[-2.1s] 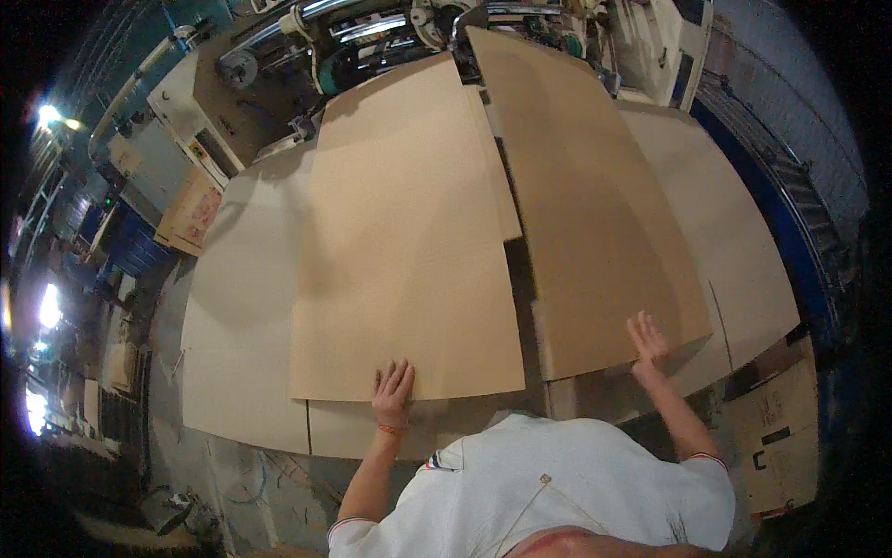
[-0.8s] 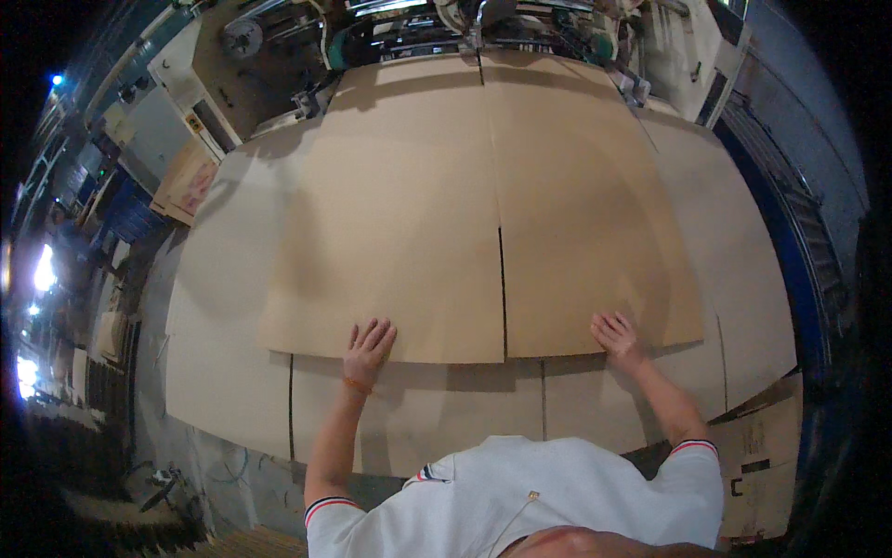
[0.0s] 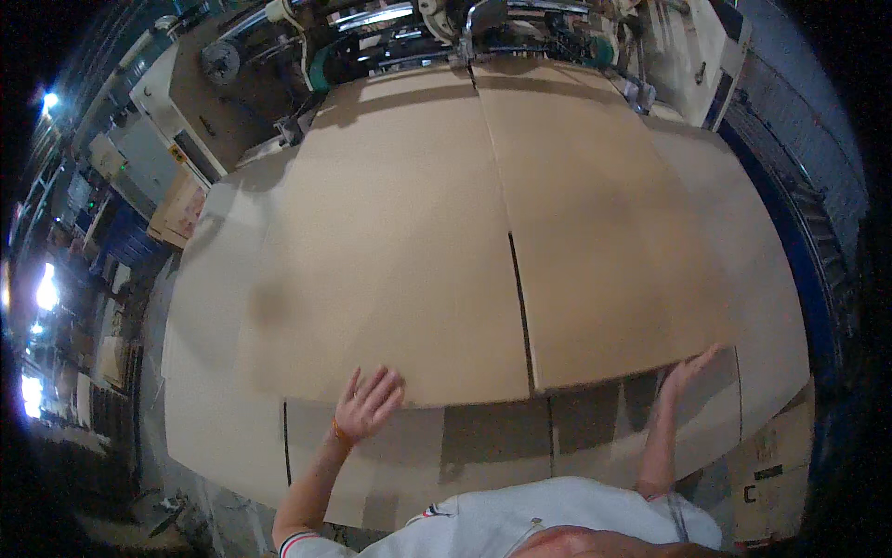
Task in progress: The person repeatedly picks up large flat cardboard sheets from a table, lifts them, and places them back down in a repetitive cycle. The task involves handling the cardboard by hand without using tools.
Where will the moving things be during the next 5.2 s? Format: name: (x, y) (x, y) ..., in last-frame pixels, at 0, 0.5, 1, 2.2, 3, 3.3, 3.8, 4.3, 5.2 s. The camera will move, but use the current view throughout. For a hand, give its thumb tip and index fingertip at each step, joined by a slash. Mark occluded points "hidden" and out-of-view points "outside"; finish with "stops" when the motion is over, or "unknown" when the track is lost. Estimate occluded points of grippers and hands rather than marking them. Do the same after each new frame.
large slotted cardboard sheet: (499, 209) (507, 150) (504, 140) (476, 77) (476, 77) (476, 77) (476, 77) hidden hidden
large slotted cardboard sheet: (474, 435) (474, 435) (474, 435) (474, 435) (474, 273) (471, 273) (463, 272) (442, 295) (499, 310)
left hand: (400, 399)/(405, 388) (405, 334)/(403, 313) (384, 281)/(389, 260) (383, 356)/(381, 338) (282, 445)/(257, 444) (248, 444)/(234, 457) (212, 462)/(222, 458) (165, 462)/(167, 451) (381, 517)/(383, 505)
right hand: (689, 345)/(717, 344) (658, 308)/(672, 284) (638, 242)/(629, 224) (590, 252)/(592, 240) (582, 435)/(585, 421) (645, 457)/(667, 450) (642, 445)/(663, 441) (643, 437)/(665, 434) (529, 176)/(538, 185)

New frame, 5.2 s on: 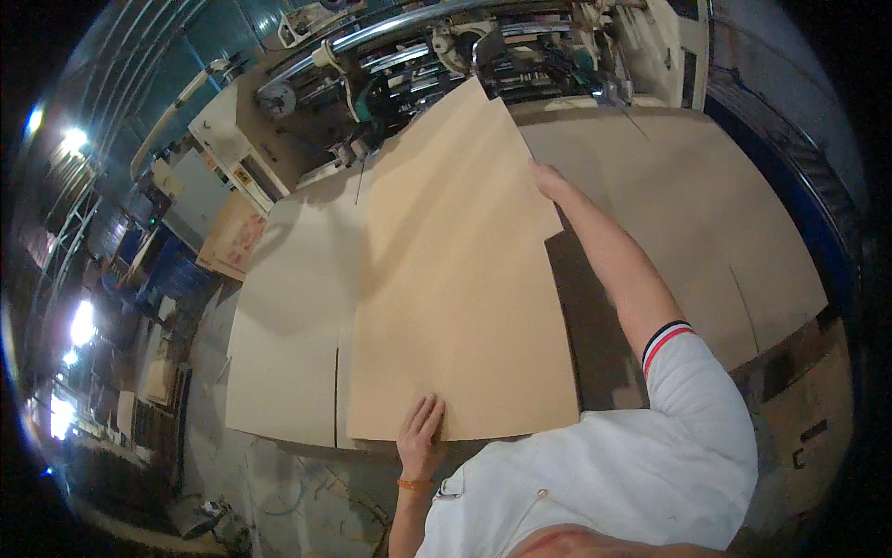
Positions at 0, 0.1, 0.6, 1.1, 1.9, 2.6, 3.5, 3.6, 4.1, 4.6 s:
large slotted cardboard sheet: (523, 251) (519, 251) (525, 247) (563, 243) (531, 228) (525, 233) (512, 173) (512, 170) (518, 179) (506, 156)
left hand: (439, 421)/(441, 402) (428, 415)/(428, 396) (353, 392)/(347, 376) (299, 372)/(296, 359) (383, 352)/(376, 330) (449, 392)/(457, 371) (419, 278)/(423, 260) (423, 286)/(428, 268) (436, 304)/(437, 287) (427, 253)/(427, 236)
right hand: (528, 153)/(539, 163) (526, 166)/(526, 177) (606, 247)/(608, 246) (771, 394)/(764, 394) (725, 281)/(726, 257) (655, 360)/(640, 331) (633, 285)/(646, 257) (643, 271)/(648, 253) (640, 255)/(638, 244) (620, 212)/(613, 201)

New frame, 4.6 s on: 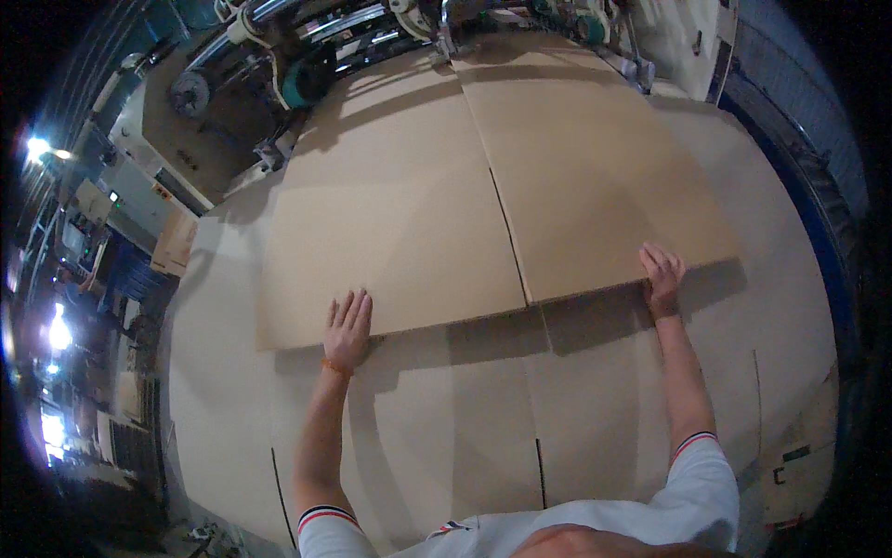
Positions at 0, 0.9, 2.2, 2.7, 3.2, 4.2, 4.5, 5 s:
large slotted cardboard sheet: (485, 165) (472, 116) (442, 66) (442, 66) (442, 66) hidden hidden hidden
large slotted cardboard sheet: (481, 384) (481, 384) (476, 320) (438, 352) (380, 378) (479, 390) (458, 388) (516, 357)
left hand: (369, 317)/(368, 295) (370, 223)/(353, 196) (273, 498)/(267, 506) (255, 499)/(265, 498) (221, 494)/(228, 488) outside outside/(334, 547) (284, 539)/(276, 523)
right hand: (648, 265)/(642, 251) (608, 166)/(613, 142) (668, 458)/(685, 447) (686, 448)/(697, 442) (708, 425)/(704, 418) (527, 204)/(520, 219) (476, 253)/(455, 256) (733, 405)/(736, 406)

